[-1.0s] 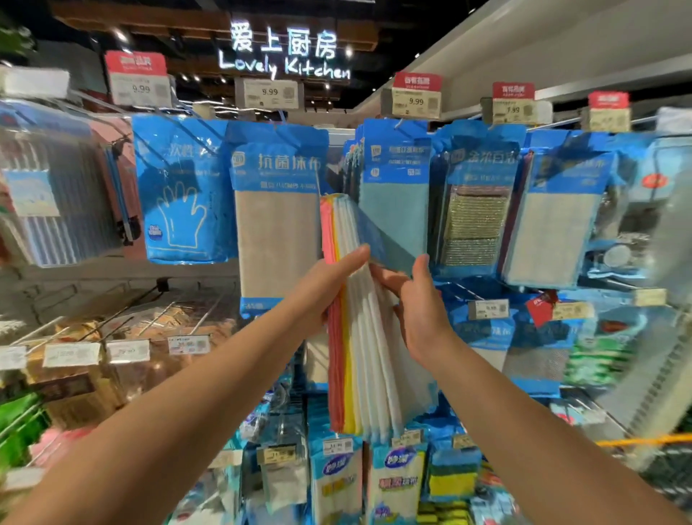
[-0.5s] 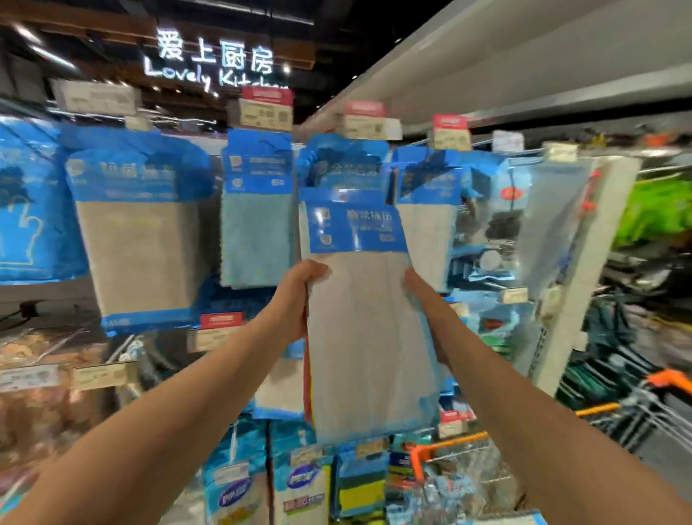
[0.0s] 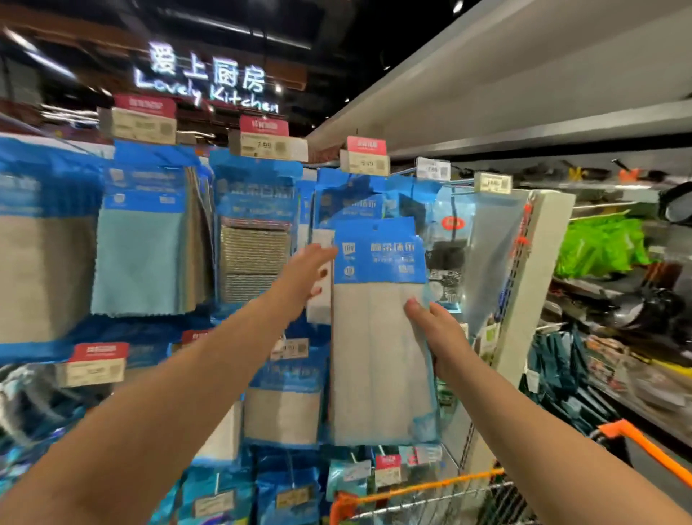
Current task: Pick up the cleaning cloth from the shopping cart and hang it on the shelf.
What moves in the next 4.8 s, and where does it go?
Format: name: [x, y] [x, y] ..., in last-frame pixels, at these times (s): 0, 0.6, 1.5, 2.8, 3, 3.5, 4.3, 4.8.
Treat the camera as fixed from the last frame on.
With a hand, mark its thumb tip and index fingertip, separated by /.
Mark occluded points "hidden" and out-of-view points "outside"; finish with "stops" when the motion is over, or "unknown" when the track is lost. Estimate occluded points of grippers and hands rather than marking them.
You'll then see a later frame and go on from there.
white cleaning cloth pack with blue header: [381, 333] [375, 270] [356, 258] hidden hidden hidden [295, 259] [295, 259]
left hand: [336, 249]/[335, 249] [352, 137]/[355, 147] [353, 155]/[361, 160] outside outside outside [461, 514]/[452, 514] outside/[8, 514]
right hand: [402, 299]/[400, 306] [398, 252]/[394, 255] [373, 237]/[366, 247] outside outside outside outside [117, 483]/[117, 486]

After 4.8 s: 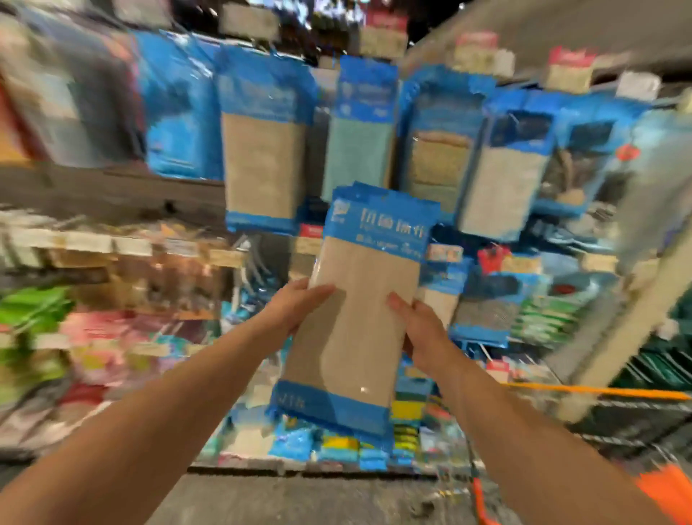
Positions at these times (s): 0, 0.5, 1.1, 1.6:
beige cleaning cloth in blue-ended plastic pack: [357, 314] [258, 241] [258, 163] [256, 163]
left hand: [336, 293]/[336, 301] [239, 193]/[239, 202] [229, 84]/[228, 81] [235, 79]/[235, 87]
right hand: [385, 300]/[382, 303] [287, 202]/[288, 206] [279, 122]/[280, 129] [272, 117]/[280, 130]

